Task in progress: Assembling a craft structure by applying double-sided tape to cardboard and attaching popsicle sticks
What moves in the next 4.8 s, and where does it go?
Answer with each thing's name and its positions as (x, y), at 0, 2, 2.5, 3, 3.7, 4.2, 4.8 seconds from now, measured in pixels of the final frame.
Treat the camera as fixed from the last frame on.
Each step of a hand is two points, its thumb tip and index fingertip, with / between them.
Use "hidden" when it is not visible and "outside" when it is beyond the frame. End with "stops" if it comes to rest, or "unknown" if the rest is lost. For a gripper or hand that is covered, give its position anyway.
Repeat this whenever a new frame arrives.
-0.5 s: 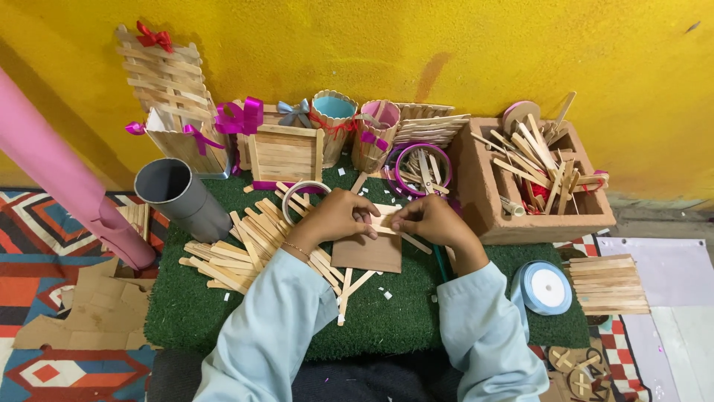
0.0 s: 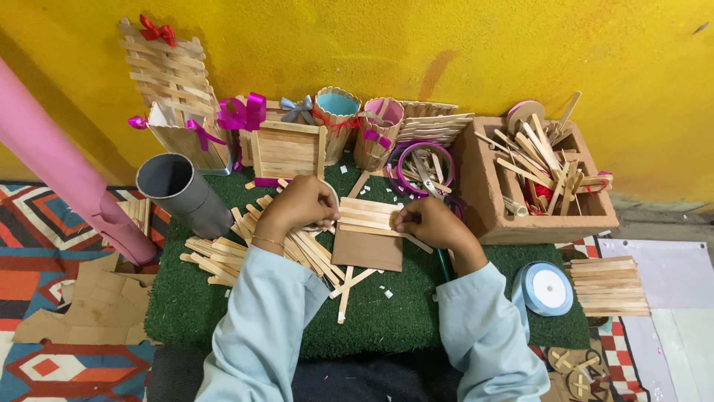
cardboard panel with attached popsicle sticks: (368, 234) (372, 234) (370, 233) (370, 231) (369, 235) (384, 210) (383, 188)
right hand: (398, 230)/(396, 225) (398, 235)/(394, 227) (398, 232)/(395, 224) (396, 232)/(394, 223) (390, 232)/(404, 207) (405, 202)/(410, 189) (403, 189)/(411, 171)

